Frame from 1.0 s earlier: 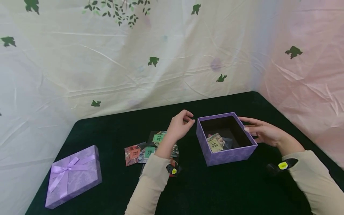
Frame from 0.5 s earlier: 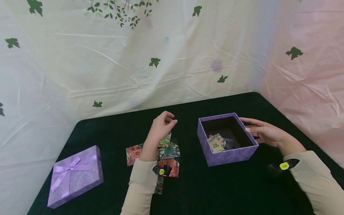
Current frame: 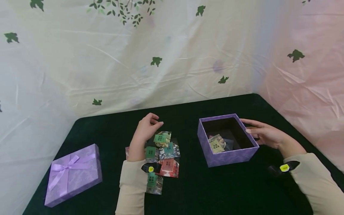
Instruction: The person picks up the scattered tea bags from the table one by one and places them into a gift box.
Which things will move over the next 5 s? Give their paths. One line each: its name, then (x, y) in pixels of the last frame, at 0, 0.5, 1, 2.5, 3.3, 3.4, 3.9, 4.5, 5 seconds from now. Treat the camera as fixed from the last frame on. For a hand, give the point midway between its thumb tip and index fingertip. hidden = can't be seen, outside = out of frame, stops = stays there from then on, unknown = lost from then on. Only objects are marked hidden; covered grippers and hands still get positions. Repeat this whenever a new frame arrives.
green and yellow tea bag: (161, 139) (161, 139) (161, 139) (162, 137) (161, 136) (162, 136) (164, 132) (165, 130) (170, 127)
left hand: (161, 121) (156, 126) (158, 132) (157, 134) (156, 132) (156, 131) (158, 127) (158, 125) (164, 124)

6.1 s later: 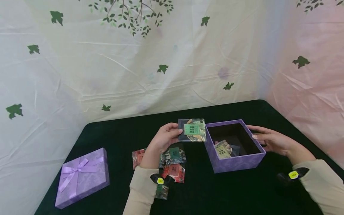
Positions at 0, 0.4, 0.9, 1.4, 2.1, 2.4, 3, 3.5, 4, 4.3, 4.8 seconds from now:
green and yellow tea bag: (192, 130) (202, 134) (209, 136) (217, 135) (228, 140) (230, 140) (231, 147) (232, 151) stops
left hand: (182, 129) (191, 130) (199, 130) (207, 128) (221, 130) (223, 130) (228, 134) (227, 131) (220, 130) (213, 130) (199, 132)

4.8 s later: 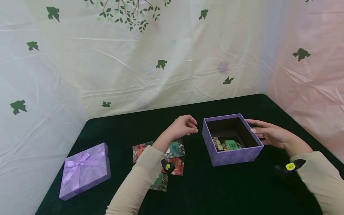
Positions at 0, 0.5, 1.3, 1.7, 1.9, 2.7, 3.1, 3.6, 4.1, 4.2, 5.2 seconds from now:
left hand: (198, 127) (187, 130) (174, 133) (174, 137) (175, 141) stops

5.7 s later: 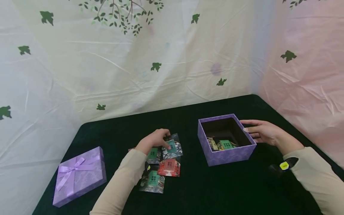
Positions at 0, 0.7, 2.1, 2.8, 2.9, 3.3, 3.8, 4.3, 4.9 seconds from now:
teal and white tea bag: (171, 146) (171, 148) (176, 145) (179, 140) (178, 138) (184, 130) (193, 123) (205, 124) (213, 129)
left hand: (171, 142) (167, 144) (168, 141) (170, 135) (170, 134) (175, 125) (184, 119) (196, 119) (205, 123)

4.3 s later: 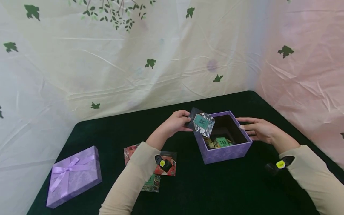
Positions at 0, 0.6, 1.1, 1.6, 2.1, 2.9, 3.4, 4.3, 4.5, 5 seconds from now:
teal and white tea bag: (202, 122) (210, 127) (215, 132) (223, 143) stops
left hand: (192, 117) (201, 121) (208, 124) (207, 126) (200, 127) (182, 138) (175, 146) (165, 157) stops

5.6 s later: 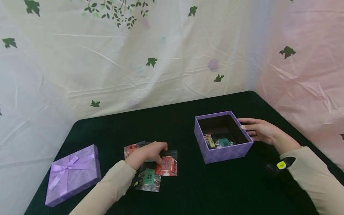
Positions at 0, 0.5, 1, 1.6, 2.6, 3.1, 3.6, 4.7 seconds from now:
red tea bag: (167, 163) (167, 163) (168, 162) (172, 157) (175, 141) (179, 137) (187, 132) (210, 129)
left hand: (166, 158) (168, 155) (166, 154) (166, 148) (165, 134) (170, 129) (177, 125) (198, 122)

